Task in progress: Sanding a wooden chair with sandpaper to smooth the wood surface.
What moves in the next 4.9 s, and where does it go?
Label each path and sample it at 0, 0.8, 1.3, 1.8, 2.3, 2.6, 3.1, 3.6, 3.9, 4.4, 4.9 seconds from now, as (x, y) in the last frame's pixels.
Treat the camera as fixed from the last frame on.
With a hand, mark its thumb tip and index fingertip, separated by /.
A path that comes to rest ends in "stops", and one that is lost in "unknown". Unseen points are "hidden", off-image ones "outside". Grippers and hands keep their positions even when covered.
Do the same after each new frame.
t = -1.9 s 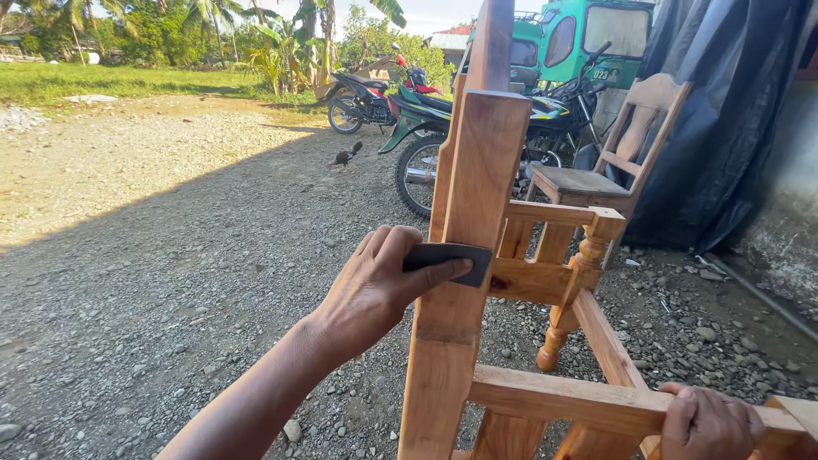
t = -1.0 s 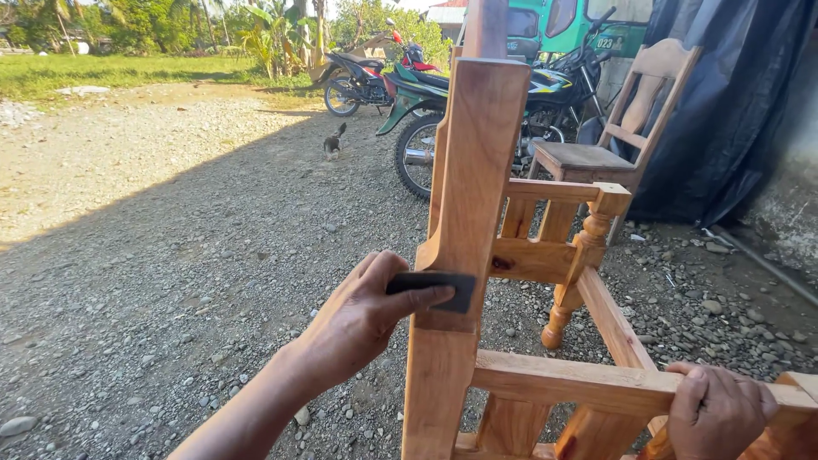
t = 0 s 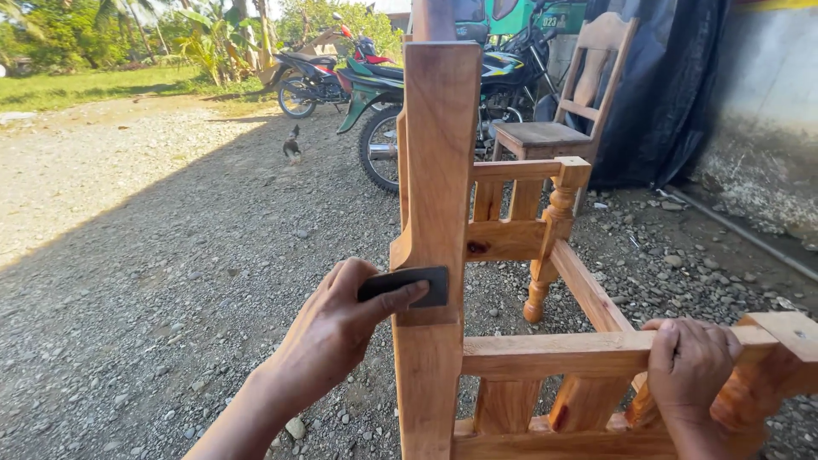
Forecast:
dark folded sandpaper: (408, 286) (428, 280) (386, 326) (404, 358) (435, 398) (423, 301) (453, 360) (441, 360) (443, 352) (464, 340) (470, 285)
left hand: (371, 317)/(423, 288) (397, 309)/(443, 279) (378, 353)/(387, 322) (416, 372)/(398, 356) (489, 413)/(426, 397) (496, 334)/(412, 312) (502, 378)/(443, 358) (450, 376)/(436, 354) (448, 365)/(449, 340) (461, 361)/(466, 332) (477, 337)/(468, 300)
right hand: (673, 324)/(650, 338) (676, 321)/(653, 337) (671, 320)/(653, 332) (596, 305)/(593, 315) (588, 321)/(598, 331) (586, 321)/(593, 325) (592, 316)/(601, 326) (585, 313)/(594, 323) (590, 304)/(605, 321) (587, 302)/(599, 317) (594, 302)/(602, 314)

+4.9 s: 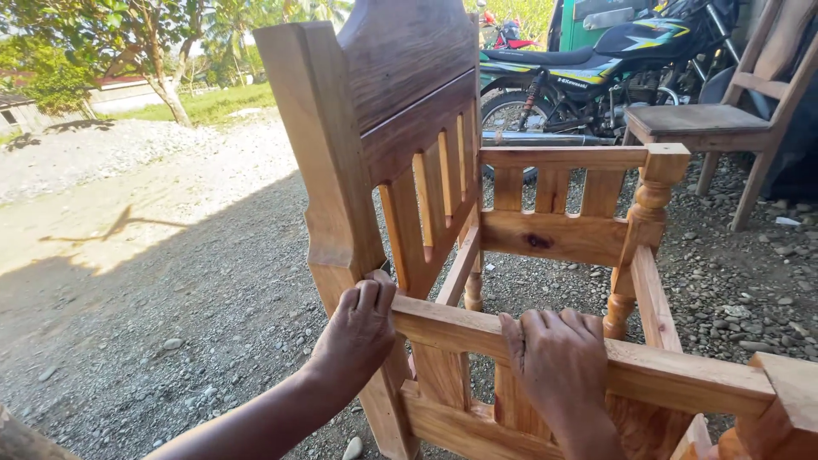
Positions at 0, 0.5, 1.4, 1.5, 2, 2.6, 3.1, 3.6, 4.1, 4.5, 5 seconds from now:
dark folded sandpaper: (380, 272) (359, 71) (351, 45) (356, 94) (374, 217) (381, 273) (378, 287) (379, 244) (388, 274) (370, 78) (392, 188)
left hand: (373, 321)/(372, 284) (352, 123)/(361, 78) (344, 76)/(337, 66) (343, 140)/(342, 124) (349, 256)/(353, 237) (347, 302)/(355, 283) (342, 316)/(340, 300) (338, 277)/(344, 266) (367, 315)/(364, 301) (350, 133)/(348, 116) (367, 222)/(371, 214)

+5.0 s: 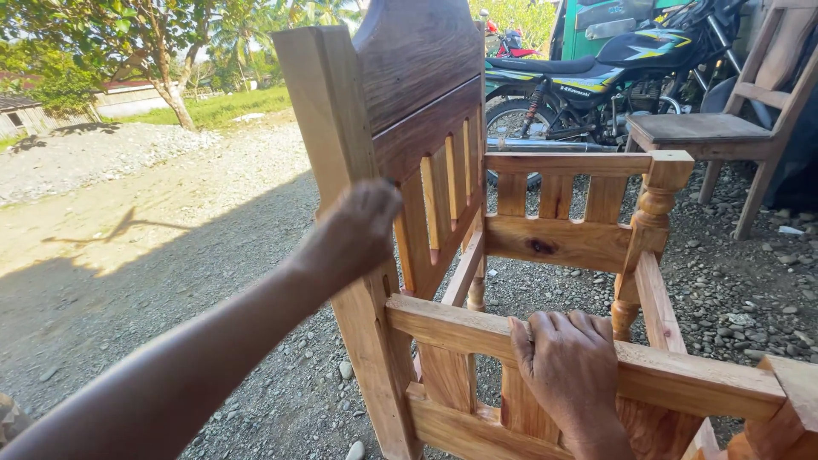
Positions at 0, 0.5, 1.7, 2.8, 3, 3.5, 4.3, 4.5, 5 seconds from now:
dark folded sandpaper: (389, 187) (366, 118) (327, 233) (310, 279) (325, 335) (355, 388) (358, 349) (343, 287) (360, 368)
left hand: (364, 221)/(367, 213) (349, 163)/(343, 151) (338, 266)/(320, 232) (326, 307)/(306, 277) (339, 356)/(322, 330) (366, 418)/(347, 393) (407, 392)/(355, 357) (397, 347)/(339, 299) (398, 411)/(366, 374)
right hand: (511, 322)/(537, 339) (516, 325)/(543, 344) (520, 328)/(538, 343) (526, 331)/(542, 345) (528, 340)/(543, 346) (547, 347)/(560, 354) (536, 337)/(551, 342) (532, 335)/(546, 340) (541, 336)/(555, 344)

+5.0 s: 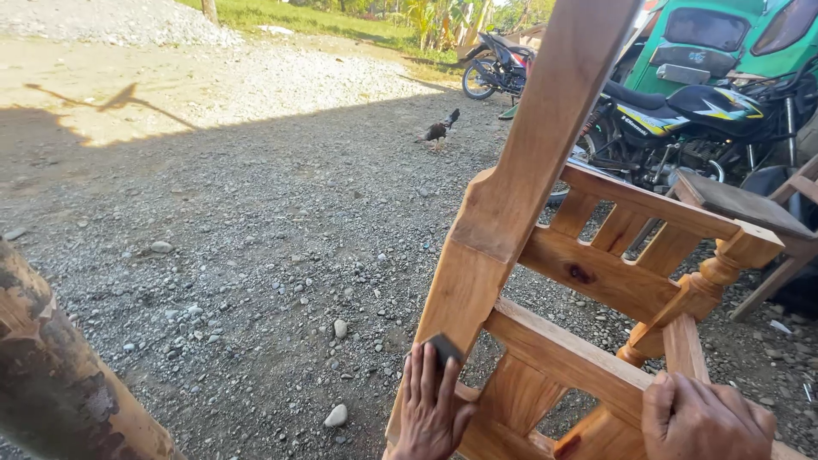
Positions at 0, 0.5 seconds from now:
dark folded sandpaper: (442, 351) (443, 247)
left hand: (475, 407)/(450, 360) (485, 314)/(443, 258)

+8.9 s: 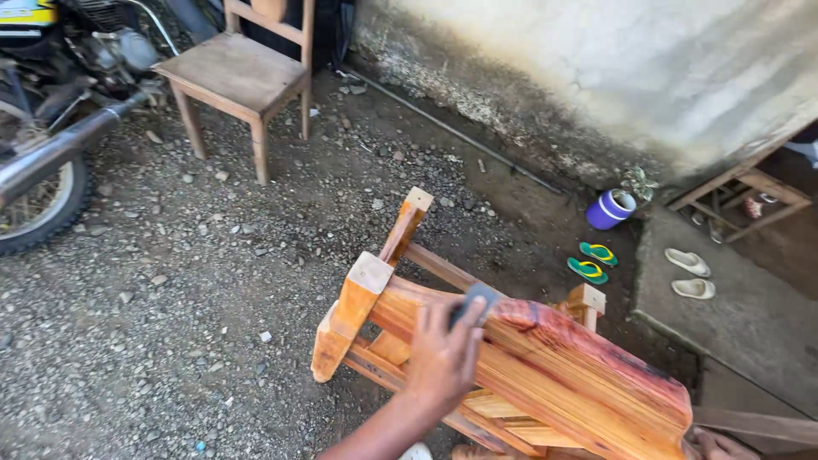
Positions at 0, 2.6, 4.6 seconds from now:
dark folded sandpaper: (476, 304) (448, 283) (407, 259)
left hand: (475, 333)/(478, 299) (460, 308)/(452, 277) (405, 287)/(406, 258)

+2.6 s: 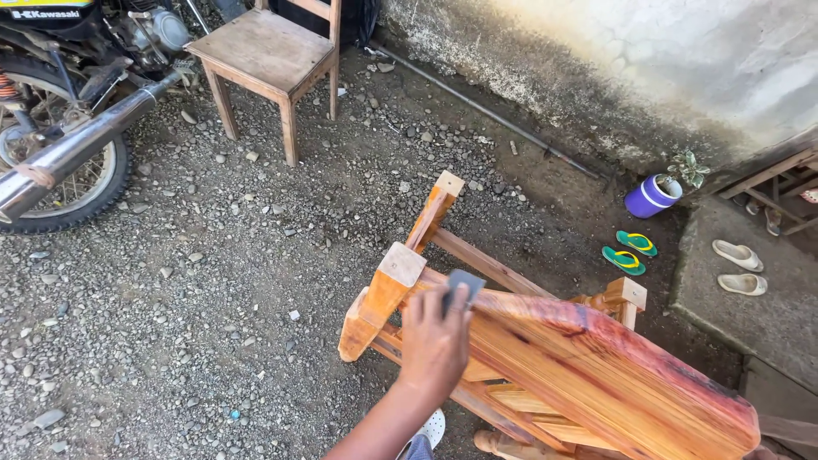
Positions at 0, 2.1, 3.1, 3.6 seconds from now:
dark folded sandpaper: (461, 290) (420, 263) (418, 248) (419, 248)
left hand: (473, 317)/(466, 285) (416, 292)/(419, 262) (420, 266)/(416, 246) (421, 273)/(417, 249)

